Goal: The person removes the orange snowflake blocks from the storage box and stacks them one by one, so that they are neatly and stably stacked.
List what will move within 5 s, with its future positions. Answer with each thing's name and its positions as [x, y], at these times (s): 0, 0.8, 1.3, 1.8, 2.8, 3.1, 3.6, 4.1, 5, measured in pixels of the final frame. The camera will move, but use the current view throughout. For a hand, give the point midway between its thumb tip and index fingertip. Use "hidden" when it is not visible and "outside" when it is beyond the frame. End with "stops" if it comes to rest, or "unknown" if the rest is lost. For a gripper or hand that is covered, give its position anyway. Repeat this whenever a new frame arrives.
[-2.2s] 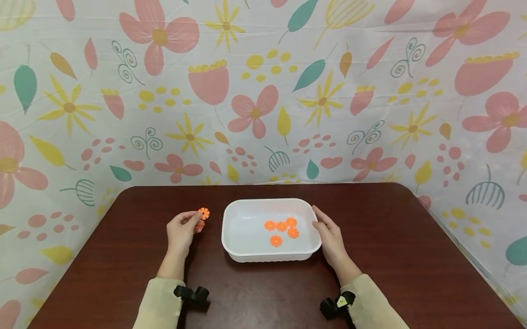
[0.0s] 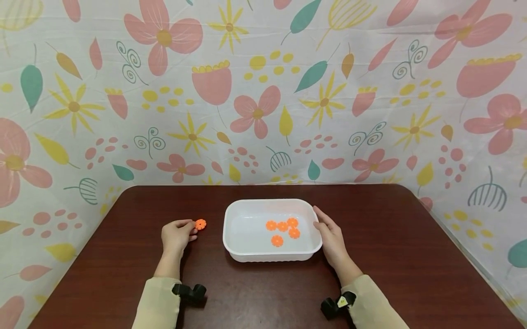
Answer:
left hand: [201, 221] [209, 210] [229, 208] [252, 210] [280, 226] [281, 227] [283, 236] [282, 238] [279, 228]

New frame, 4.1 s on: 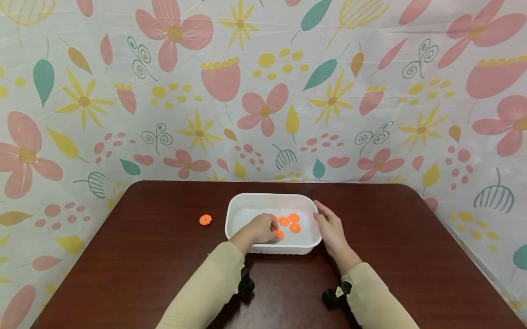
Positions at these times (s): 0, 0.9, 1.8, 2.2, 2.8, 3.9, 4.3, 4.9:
orange snowflake block: [279, 235] [277, 231] [274, 224] [270, 222] [262, 216] [248, 210] [241, 208] [228, 206]
left hand: [287, 235] [284, 226] [280, 222] [277, 219] [271, 213] [255, 208] [248, 206] [235, 202]

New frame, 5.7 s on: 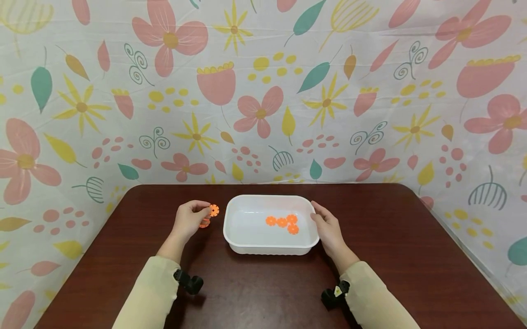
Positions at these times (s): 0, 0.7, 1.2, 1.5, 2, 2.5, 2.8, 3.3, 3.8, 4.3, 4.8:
orange snowflake block: [213, 210] [207, 215] [205, 220] stops
left hand: [219, 207] [212, 212] [209, 217] [208, 218] [206, 218] [205, 219] [206, 219] [207, 220] [207, 215] [216, 209] [233, 206]

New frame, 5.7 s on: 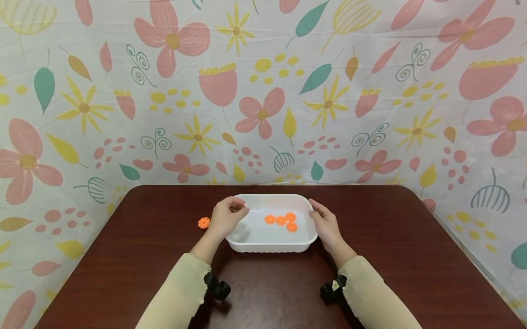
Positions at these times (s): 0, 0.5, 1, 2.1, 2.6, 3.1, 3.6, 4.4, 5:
left hand: [255, 206] [264, 207] [273, 207] [279, 217] [277, 220] [276, 221] [276, 219] [278, 212] [274, 211]

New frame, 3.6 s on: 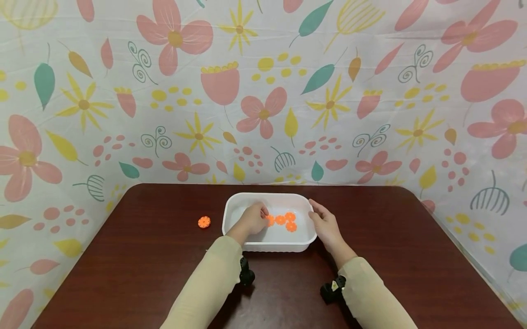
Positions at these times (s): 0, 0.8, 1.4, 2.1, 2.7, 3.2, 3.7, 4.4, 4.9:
orange snowflake block: [270, 220] [272, 216] [268, 213] [261, 211] [253, 207] [244, 205] [233, 204] [217, 208] [211, 210]
left hand: [276, 219] [278, 212] [275, 211] [268, 209] [261, 205] [251, 202] [239, 202] [223, 204] [216, 207]

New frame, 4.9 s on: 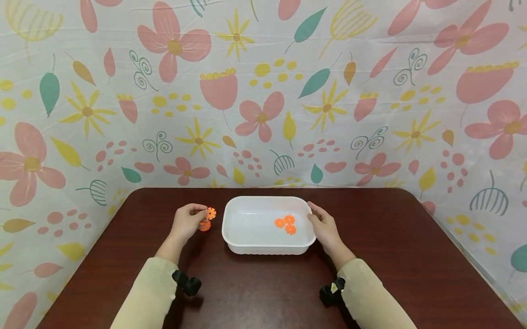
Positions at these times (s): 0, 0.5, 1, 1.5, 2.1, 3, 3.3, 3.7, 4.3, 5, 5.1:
orange snowflake block: [211, 213] [206, 217] [204, 222] stops
left hand: [216, 210] [211, 214] [208, 218] [208, 221] [207, 220] [216, 210] [223, 208] [232, 205] [246, 205] [263, 209] [266, 209]

